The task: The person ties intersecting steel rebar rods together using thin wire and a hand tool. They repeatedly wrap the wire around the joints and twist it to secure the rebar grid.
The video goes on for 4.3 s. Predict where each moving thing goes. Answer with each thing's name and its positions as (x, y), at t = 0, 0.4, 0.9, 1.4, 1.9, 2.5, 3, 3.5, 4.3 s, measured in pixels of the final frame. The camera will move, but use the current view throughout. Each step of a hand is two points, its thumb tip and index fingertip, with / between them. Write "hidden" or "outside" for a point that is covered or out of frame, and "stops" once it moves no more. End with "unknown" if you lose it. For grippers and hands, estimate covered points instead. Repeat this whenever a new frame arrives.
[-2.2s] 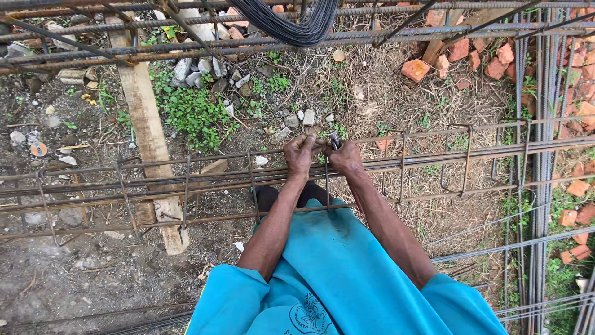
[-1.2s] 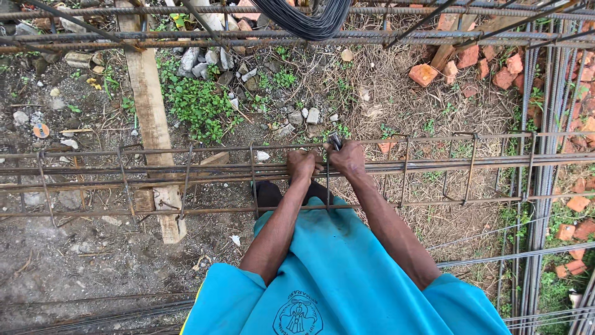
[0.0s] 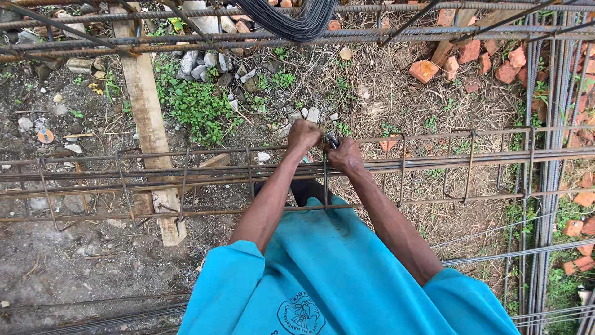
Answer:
steel pincers with red handles: (338, 152) (338, 151) (356, 163) (350, 138) (340, 137) (338, 111) (357, 154) (356, 105) (378, 142)
left hand: (322, 135)/(322, 133) (314, 131)/(317, 132) (320, 130)/(320, 136) (324, 142)/(317, 140) (329, 148)/(323, 137) (326, 147)/(318, 131) (328, 147)/(321, 132) (335, 144)/(333, 137) (331, 129)/(332, 129)
right hand: (322, 149)/(329, 154) (323, 147)/(326, 151) (331, 152)/(333, 150) (333, 140)/(336, 142) (333, 142)/(334, 140) (328, 125)/(331, 121) (331, 155)/(337, 156) (346, 91)/(333, 86) (396, 153)/(388, 147)

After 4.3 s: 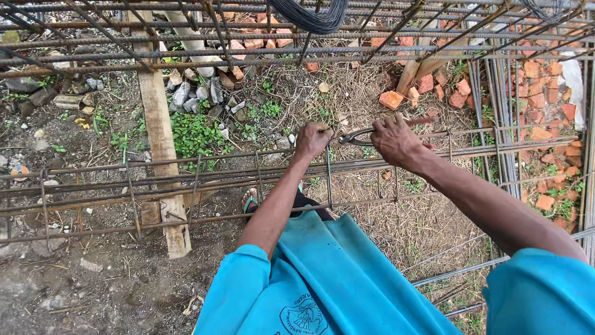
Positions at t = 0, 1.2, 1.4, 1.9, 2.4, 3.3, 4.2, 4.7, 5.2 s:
steel pincers with red handles: (374, 137) (360, 137) (373, 151) (369, 140) (369, 134) (371, 155) (370, 160) (380, 151) (375, 155)
left hand: (329, 132)/(330, 132) (343, 148)/(349, 130) (350, 157)/(360, 130) (353, 148)/(355, 132) (358, 139)/(360, 121) (366, 160)/(377, 151) (375, 157)/(384, 150) (396, 160)/(385, 148) (377, 161)/(376, 143)
right hand: (390, 143)/(382, 141) (365, 147)/(369, 145) (357, 158)/(359, 153) (370, 168)/(367, 124) (391, 134)/(384, 123) (382, 177)/(388, 166) (381, 181)/(390, 175) (379, 169)/(392, 151) (384, 142)/(391, 170)

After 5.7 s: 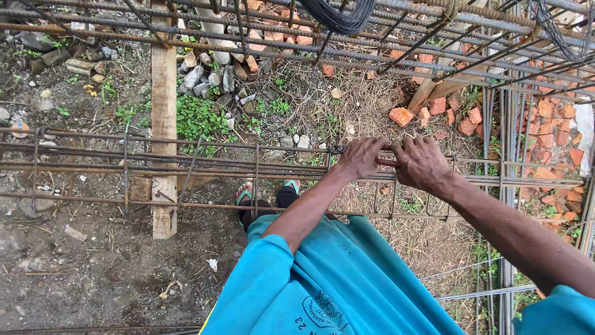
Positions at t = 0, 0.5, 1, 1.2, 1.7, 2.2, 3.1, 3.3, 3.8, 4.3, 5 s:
steel pincers with red handles: (383, 155) (380, 151) (384, 152) (385, 150) (387, 151) (348, 186) (289, 190) (287, 194) (278, 191) stops
left hand: (375, 161)/(384, 145) (374, 161)/(386, 136) (388, 150)/(385, 144) (384, 150)/(383, 143) (388, 156)/(387, 147) (332, 201)/(331, 172) (265, 157)/(271, 148) (264, 160)/(271, 151) (264, 176)/(260, 163) (258, 174)/(259, 169) (249, 179)/(252, 176)
right hand: (401, 175)/(397, 145) (382, 164)/(393, 150) (395, 168)/(396, 135) (397, 155)/(401, 139) (408, 163)/(403, 140) (358, 194)/(365, 186) (291, 213)/(301, 207) (281, 198)/(281, 209) (270, 196)/(272, 209) (275, 188)/(271, 198) (267, 191)/(266, 192)

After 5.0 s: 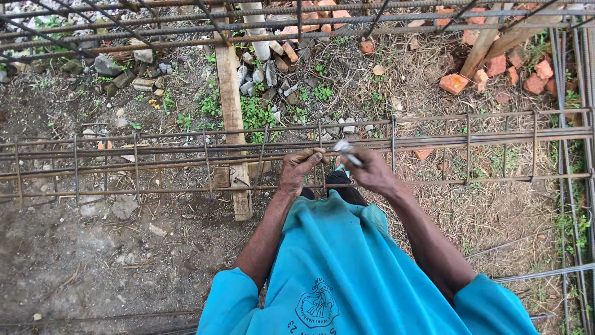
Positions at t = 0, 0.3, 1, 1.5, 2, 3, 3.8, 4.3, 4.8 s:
steel pincers with red handles: (353, 161) (344, 178) (342, 191) (364, 200) (363, 199) (360, 214) (368, 215) stops
rectangular steel rebar stirrup: (323, 158) (323, 159) (323, 158) (324, 156) (322, 157) (320, 152) (325, 149) (332, 150) (331, 151)
left hand: (323, 153)/(325, 150) (315, 154)/(318, 151) (316, 159)/(316, 160) (326, 186)/(317, 173) (316, 179)/(321, 197) (320, 187)/(316, 177) (331, 183)/(325, 170) (330, 178)/(322, 167) (258, 169)/(259, 173)
right hand: (343, 161)/(341, 163) (324, 176)/(328, 185) (335, 194)/(337, 196) (358, 204)/(356, 205) (355, 198)/(360, 207) (357, 219)/(357, 218) (364, 219)/(369, 224) (362, 216)/(367, 222) (363, 214)/(370, 220)

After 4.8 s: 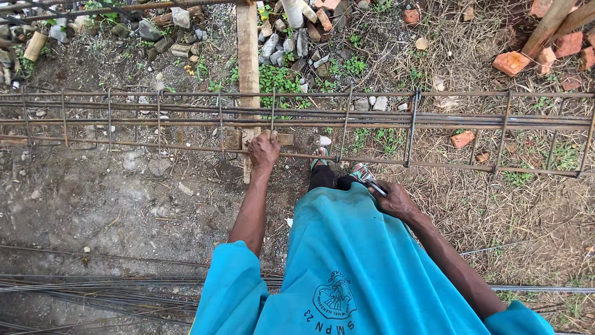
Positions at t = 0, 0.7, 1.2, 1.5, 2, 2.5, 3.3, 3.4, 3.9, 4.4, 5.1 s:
steel pincers with red handles: (377, 189) (374, 189) (378, 192) (377, 188) (380, 191) (381, 191) (381, 188) (381, 188) (370, 177) (351, 171) (349, 169)
left hand: (272, 136)/(273, 141) (276, 133)/(276, 136) (314, 145)/(310, 144) (343, 161)/(336, 153) (347, 143)/(346, 139) (342, 142)/(344, 139) (347, 143)/(348, 141) (347, 144)/(348, 141) (334, 160)/(329, 150) (337, 166)/(337, 152) (334, 149)/(334, 151)
right hand: (371, 191)/(378, 199) (366, 192)/(370, 196) (370, 194)/(375, 200) (370, 193)/(377, 198) (377, 195)/(379, 200) (377, 195)/(379, 198) (376, 192)/(380, 198) (376, 192)/(380, 198) (366, 181)/(369, 186) (348, 175)/(349, 174) (341, 165)/(341, 168)

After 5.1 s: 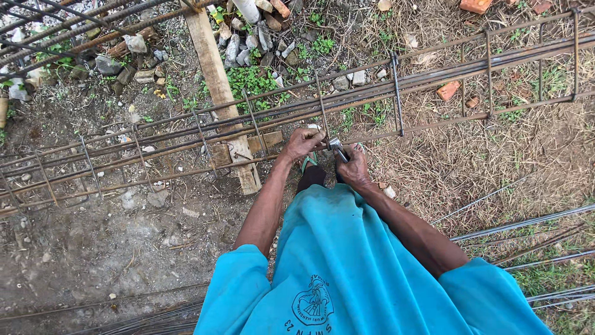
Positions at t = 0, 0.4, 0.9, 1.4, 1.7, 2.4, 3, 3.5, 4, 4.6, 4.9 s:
left hand: (323, 138)/(323, 141) (322, 135)/(323, 139) (322, 138)/(324, 141) (319, 139)/(324, 143) (327, 149)/(327, 148) (334, 147)/(325, 136) (330, 143)/(328, 142) (331, 139)/(326, 135) (332, 145)/(327, 156) (325, 141)/(321, 146) (326, 142)/(323, 146)

